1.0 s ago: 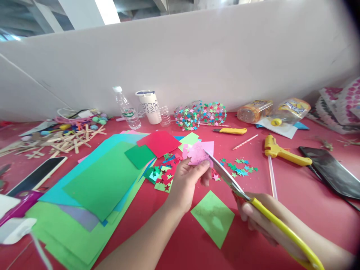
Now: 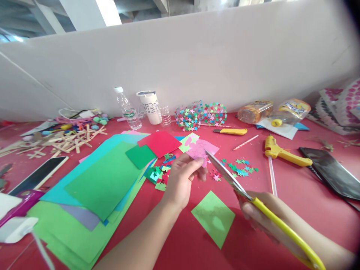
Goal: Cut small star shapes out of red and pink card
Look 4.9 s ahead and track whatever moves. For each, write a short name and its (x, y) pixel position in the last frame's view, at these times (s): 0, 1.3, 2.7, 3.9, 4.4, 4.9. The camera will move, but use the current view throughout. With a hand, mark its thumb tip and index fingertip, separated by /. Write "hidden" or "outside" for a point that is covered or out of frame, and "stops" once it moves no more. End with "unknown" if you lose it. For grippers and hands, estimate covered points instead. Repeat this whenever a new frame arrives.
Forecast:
right hand: (238, 202)/(256, 220) (240, 211)/(252, 227) (244, 204)/(259, 223) (242, 207)/(256, 229) (241, 204)/(260, 221) (242, 205)/(258, 221)

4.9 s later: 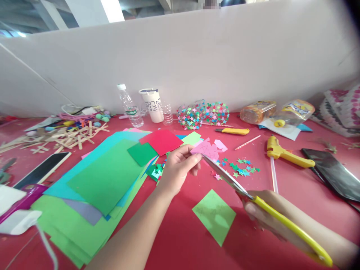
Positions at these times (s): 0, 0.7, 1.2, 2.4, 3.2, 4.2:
right hand: (244, 204)/(260, 220) (246, 206)/(265, 223) (245, 202)/(263, 221) (246, 201)/(259, 217) (237, 198)/(252, 215) (239, 206)/(254, 220)

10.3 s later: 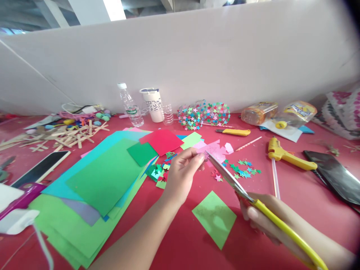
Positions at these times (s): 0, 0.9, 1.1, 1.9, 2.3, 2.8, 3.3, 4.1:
pink card with star cutouts: (214, 151) (216, 152) (216, 152) (215, 155) (219, 154) (216, 156) (213, 154) (205, 154)
left hand: (202, 154)/(203, 167) (204, 155)/(203, 166) (204, 156)/(203, 166) (204, 156)/(206, 164) (209, 159)/(207, 162) (205, 159)/(203, 166) (205, 155)/(203, 160) (199, 153)/(200, 161)
right hand: (244, 210)/(257, 227) (246, 209)/(261, 223) (240, 206)/(254, 223) (240, 204)/(254, 220) (238, 202)/(253, 219) (239, 203)/(253, 221) (239, 204)/(250, 222) (243, 213)/(256, 226)

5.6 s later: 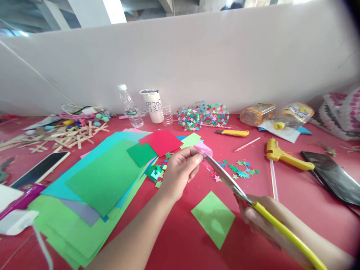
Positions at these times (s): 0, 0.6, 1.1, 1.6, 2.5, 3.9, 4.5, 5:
yellow-handled scissors: (257, 206) (257, 207) (257, 206) (256, 206) (256, 206) (267, 189) (261, 169) (254, 163)
pink card with star cutouts: (204, 150) (203, 151) (202, 151) (203, 151) (213, 157) (232, 184) (236, 164) (231, 159)
left hand: (202, 154)/(203, 161) (202, 154)/(200, 161) (202, 155)/(200, 162) (200, 156)/(200, 164) (205, 159)/(208, 164) (225, 179)/(223, 184) (211, 174)/(213, 179) (206, 168)/(205, 174)
right hand: (247, 208)/(261, 221) (242, 207)/(258, 222) (241, 206)/(258, 221) (241, 207)/(253, 224) (240, 205)/(249, 226) (238, 192)/(256, 211) (238, 166)/(234, 164) (235, 159)/(231, 156)

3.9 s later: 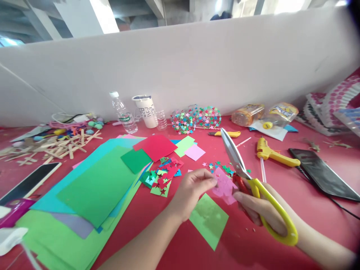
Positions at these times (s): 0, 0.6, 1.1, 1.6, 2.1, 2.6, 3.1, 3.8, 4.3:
yellow-handled scissors: (256, 187) (252, 169) (246, 163) (246, 162) (238, 162) (229, 162) (238, 178) (231, 192) (235, 196)
pink card with star cutouts: (224, 185) (228, 165) (224, 160) (224, 158) (218, 161) (209, 166) (213, 182) (187, 156) (188, 159)
left hand: (217, 180)/(215, 186) (205, 177)/(207, 182) (200, 171)/(199, 177) (193, 171)/(194, 167) (192, 168)/(187, 165) (212, 160)/(208, 157) (214, 178)/(211, 182) (191, 157)/(188, 161) (194, 161)/(190, 165)
right hand: (230, 193)/(247, 210) (230, 167)/(227, 165) (228, 160)/(225, 157) (227, 160)/(225, 158) unknown

